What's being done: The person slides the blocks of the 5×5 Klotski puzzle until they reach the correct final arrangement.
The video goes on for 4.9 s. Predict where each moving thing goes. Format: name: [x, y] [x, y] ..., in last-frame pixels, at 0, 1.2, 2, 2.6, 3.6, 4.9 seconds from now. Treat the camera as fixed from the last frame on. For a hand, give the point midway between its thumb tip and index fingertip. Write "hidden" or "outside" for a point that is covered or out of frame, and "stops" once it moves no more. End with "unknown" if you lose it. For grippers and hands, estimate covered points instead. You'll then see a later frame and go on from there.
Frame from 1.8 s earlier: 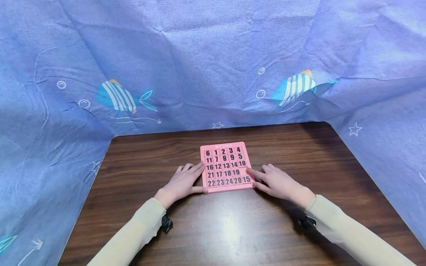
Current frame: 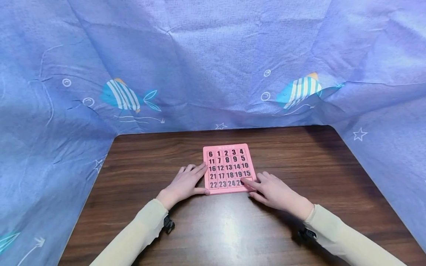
pink number 20 tile: [240, 183] [249, 181] hidden hidden [249, 182] hidden
pink number 24 tile: [232, 183] [232, 183] [232, 183] [235, 183] [241, 182] [240, 182]
right hand: [246, 188] [252, 191] [234, 192] [238, 191] [242, 191] [232, 191]

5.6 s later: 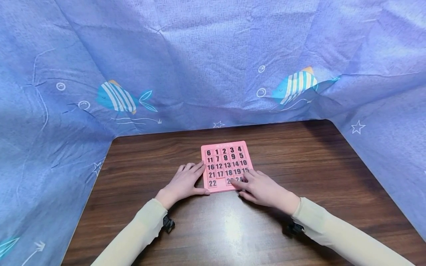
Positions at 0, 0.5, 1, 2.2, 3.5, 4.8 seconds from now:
pink number 22 tile: [212, 184] [213, 184] [217, 183] [221, 183] stops
pink number 21 tile: [212, 175] [212, 175] [212, 175] [212, 176] [213, 184] [213, 184]
right hand: [235, 189] [217, 190] [220, 189] [216, 181] stops

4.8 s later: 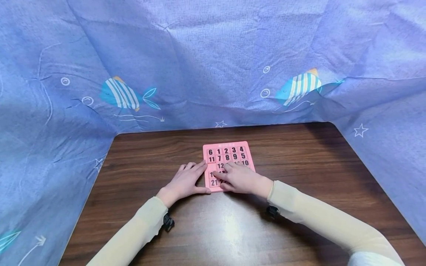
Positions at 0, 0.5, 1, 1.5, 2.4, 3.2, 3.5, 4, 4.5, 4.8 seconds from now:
right hand: [217, 180] [215, 163] [215, 166] [216, 173] [214, 158] [215, 164] [216, 165] [223, 160] [219, 160] [216, 160]

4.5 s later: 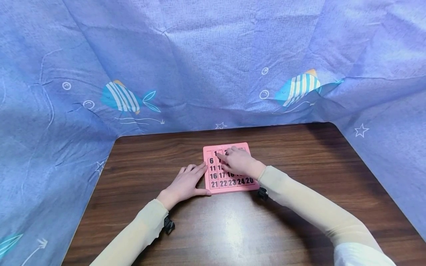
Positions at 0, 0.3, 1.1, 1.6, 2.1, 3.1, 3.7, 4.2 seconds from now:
right hand: [219, 161] [216, 161] [227, 160] [225, 160] [219, 161] [236, 159] [231, 160] [228, 159]

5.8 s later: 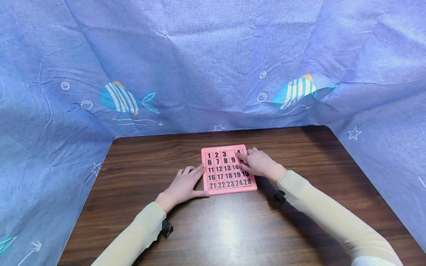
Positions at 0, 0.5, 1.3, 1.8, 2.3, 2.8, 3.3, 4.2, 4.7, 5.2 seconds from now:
right hand: [238, 161] [238, 160] [238, 159] [238, 159] [244, 164] [244, 163] [243, 160] [246, 169] [245, 165] [249, 176]

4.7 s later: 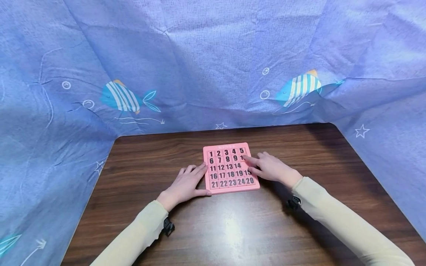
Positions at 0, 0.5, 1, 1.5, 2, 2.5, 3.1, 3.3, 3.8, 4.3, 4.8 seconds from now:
pink number 15 tile: [248, 173] [248, 173] [248, 172] [247, 169] [245, 165] stops
pink number 20 tile: [250, 181] [250, 181] [250, 181] [250, 181] [250, 181] [250, 181] [249, 181] [249, 181] [249, 180] [247, 175] [246, 173]
right hand: [247, 164] [252, 175] [253, 181] [252, 177] [251, 173] [251, 176] [256, 189] [256, 189] [255, 185] [253, 181] [252, 179]

